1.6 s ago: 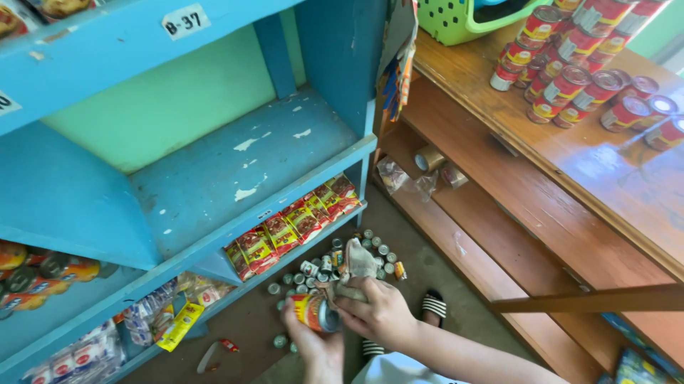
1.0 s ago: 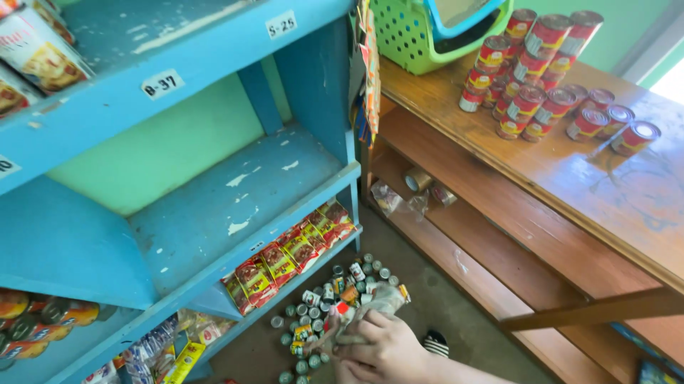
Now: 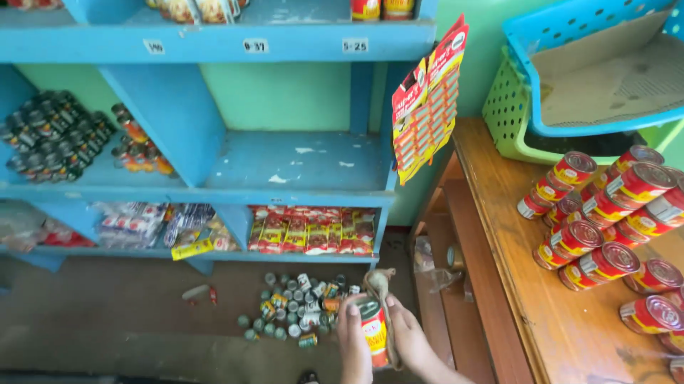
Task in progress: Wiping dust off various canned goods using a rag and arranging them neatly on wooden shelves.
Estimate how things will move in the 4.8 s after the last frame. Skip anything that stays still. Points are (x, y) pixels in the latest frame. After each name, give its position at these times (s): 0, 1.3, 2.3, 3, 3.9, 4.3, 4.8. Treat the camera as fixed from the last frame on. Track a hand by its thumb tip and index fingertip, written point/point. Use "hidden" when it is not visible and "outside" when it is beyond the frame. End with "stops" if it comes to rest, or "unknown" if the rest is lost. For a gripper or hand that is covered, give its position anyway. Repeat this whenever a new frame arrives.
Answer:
gray-brown rag: (381, 290) (410, 320) (401, 280) (416, 301) (379, 297) (359, 288) (319, 280)
larger red and yellow can: (372, 331) (380, 321) (406, 341) (399, 353) (365, 323) (341, 310) (302, 273)
left hand: (350, 313)/(364, 301) (400, 318)/(374, 302) (411, 349)/(393, 309) (405, 357)/(388, 319) (389, 338)/(361, 299) (362, 320)/(338, 284) (314, 283)/(301, 253)
right hand: (388, 312)/(374, 305) (411, 349)/(399, 315) (420, 294)/(391, 293) (426, 325)/(400, 326) (394, 302)/(372, 295) (372, 308)/(360, 289) (316, 306)/(310, 280)

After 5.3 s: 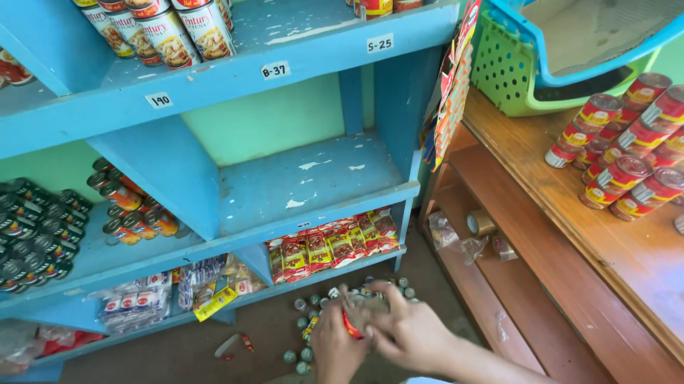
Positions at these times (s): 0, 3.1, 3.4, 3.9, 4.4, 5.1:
gray-brown rag: (363, 309) (558, 286) (645, 325) (639, 319) (649, 257) (474, 249)
small red and yellow can: (622, 175) (622, 175) (622, 175) (574, 199) (616, 262) (455, 258)
left hand: (363, 322)/(349, 300) (429, 84)/(417, 88) (578, 208)/(568, 200) (584, 217)/(553, 191) (591, 279)/(603, 240) (452, 272)/(450, 238)
right hand: (375, 333)/(359, 310) (551, 288)/(546, 275) (678, 323)/(671, 299) (657, 348)/(651, 315) (633, 266)/(638, 253) (472, 253)/(466, 237)

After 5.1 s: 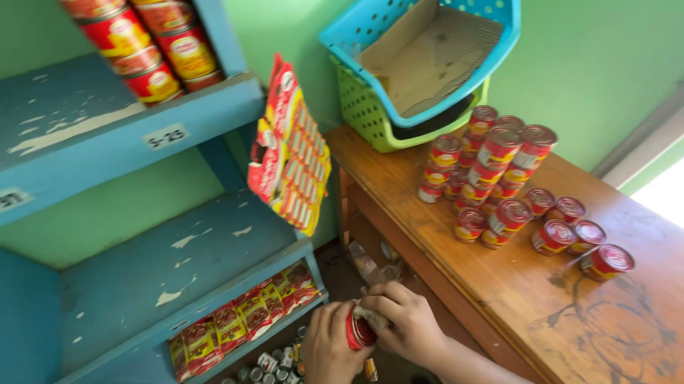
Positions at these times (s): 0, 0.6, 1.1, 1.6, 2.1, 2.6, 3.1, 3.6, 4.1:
gray-brown rag: (373, 316) (293, 345) (285, 332) (267, 357) (282, 330) (270, 356) (276, 348) (288, 341) (281, 371)
small red and yellow can: (358, 327) (277, 336) (269, 341) (259, 338) (268, 343) (267, 345) (264, 350) (279, 354) (274, 351)
left hand: (366, 330)/(353, 299) (297, 354)/(283, 320) (283, 352)/(266, 316) (273, 348)/(262, 313) (283, 356)/(267, 319) (287, 363)/(270, 323) (282, 363)/(269, 327) (288, 368)/(277, 327) (284, 369)/(277, 326)
right hand: (372, 320)/(362, 305) (296, 354)/(288, 335) (282, 342)/(280, 324) (268, 356)/(265, 341) (279, 340)/(278, 325) (273, 358)/(269, 342) (275, 362)/(272, 346) (290, 353)/(284, 332) (286, 366)/(277, 358)

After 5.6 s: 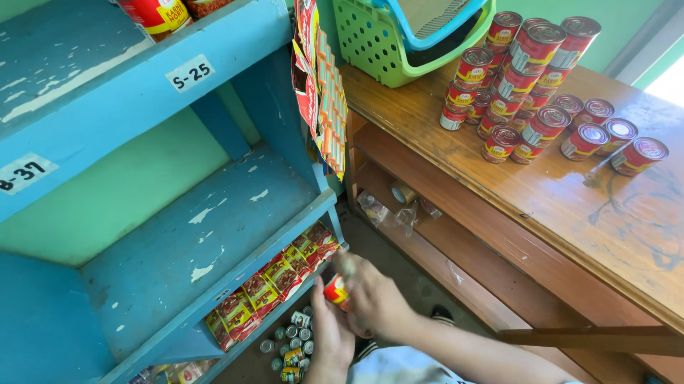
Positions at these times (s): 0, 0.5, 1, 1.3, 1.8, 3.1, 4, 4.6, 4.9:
gray-brown rag: (346, 267) (392, 295) (433, 299) (447, 241) (460, 300) (463, 315) (453, 282) (437, 283) (428, 258)
small red and yellow can: (338, 291) (363, 275) (388, 273) (401, 264) (401, 269) hidden (402, 263) (389, 271) (385, 275)
left hand: (316, 278)/(345, 263) (344, 267)/(368, 259) (361, 266)/(373, 254) (386, 256)/(392, 244) (383, 264)/(395, 247) (399, 261)/(383, 246) (386, 255)/(403, 239) (367, 273)/(389, 263) (363, 274)/(389, 255)
right hand: (345, 288)/(337, 265) (378, 262)/(372, 228) (417, 264)/(402, 238) (430, 279)/(417, 244) (441, 277)/(418, 250) (443, 282)/(420, 250) (430, 257)/(421, 230) (438, 289)/(421, 275) (437, 277)/(421, 259)

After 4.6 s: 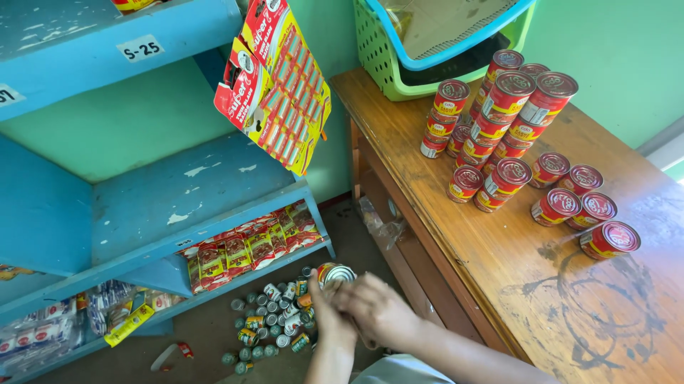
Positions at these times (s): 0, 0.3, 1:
gray-brown rag: (347, 304) (344, 278) (337, 275)
small red and yellow can: (335, 279) (327, 281) (321, 275)
left hand: (312, 274)/(339, 272) (307, 274)/(338, 265) (296, 270)/(328, 265)
right hand: (347, 309)/(334, 291) (347, 298)/(336, 276) (343, 302)/(328, 277)

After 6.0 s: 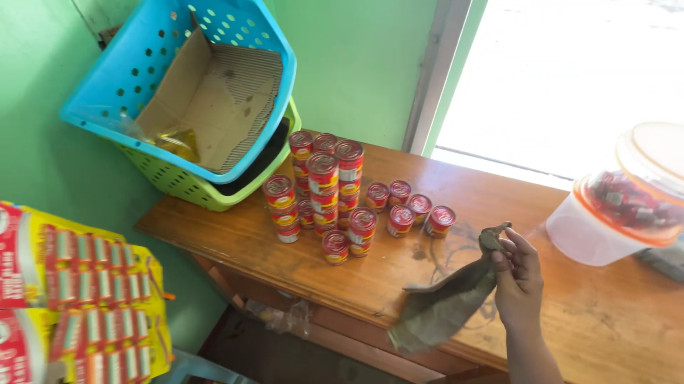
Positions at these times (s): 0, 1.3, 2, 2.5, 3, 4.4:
gray-brown rag: (449, 301) (404, 299) (340, 305) (326, 326) (352, 319) (361, 326)
small red and yellow can: (362, 225) (346, 224) (318, 307) (303, 321) (317, 323) (322, 329)
right hand: (492, 257)/(504, 232) (350, 244)/(349, 210) (359, 307)/(336, 291) (346, 336)/(320, 322) (343, 329)/(319, 317) (353, 328)/(325, 318)

